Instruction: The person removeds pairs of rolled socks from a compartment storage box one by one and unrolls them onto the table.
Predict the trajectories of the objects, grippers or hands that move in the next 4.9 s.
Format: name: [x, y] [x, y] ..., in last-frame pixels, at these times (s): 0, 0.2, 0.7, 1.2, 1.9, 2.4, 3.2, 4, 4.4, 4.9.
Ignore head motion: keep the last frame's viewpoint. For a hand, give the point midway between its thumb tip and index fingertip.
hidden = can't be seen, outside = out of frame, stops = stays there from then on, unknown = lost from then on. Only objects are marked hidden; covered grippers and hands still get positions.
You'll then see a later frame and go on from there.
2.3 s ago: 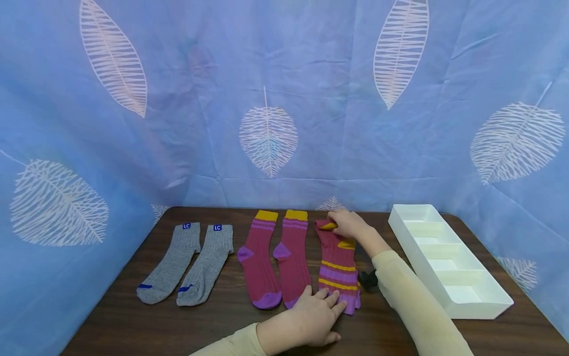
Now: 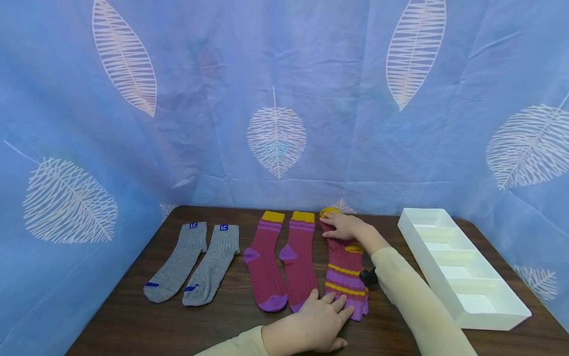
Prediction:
pink striped sock with yellow toe: [345, 267] [344, 265] [356, 266] [362, 265] [367, 256] [368, 254] [363, 265] [350, 272] stops
pink striped sock with yellow toe: [347, 270] [346, 268] [358, 270] [364, 268] [367, 260] [368, 258] [361, 267] [349, 274] stops
left hand: [359, 329] [358, 329] [357, 323] [351, 312] [354, 266] [355, 255] [359, 239] [352, 240] stops
right hand: [328, 227] [333, 225] [357, 228] [374, 233] [391, 247] [399, 267] [396, 302] [371, 326] [366, 330] [362, 326]

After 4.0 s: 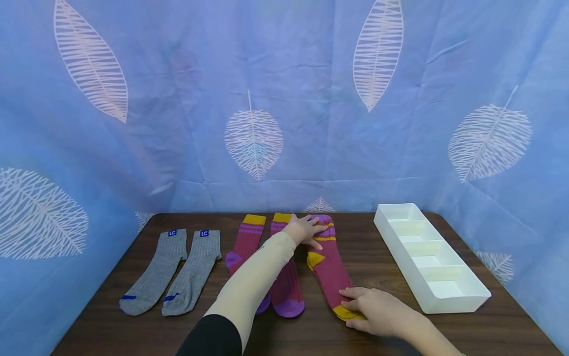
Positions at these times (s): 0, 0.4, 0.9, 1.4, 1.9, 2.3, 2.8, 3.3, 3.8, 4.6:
left hand: [331, 237] [330, 236] [330, 235] [304, 231] [273, 234] [257, 230] [252, 234] [285, 247] [347, 324] [338, 321]
right hand: [350, 318] [345, 322] [342, 318] [343, 290] [342, 248] [341, 221] [344, 229] [339, 233] [329, 221] [324, 220]

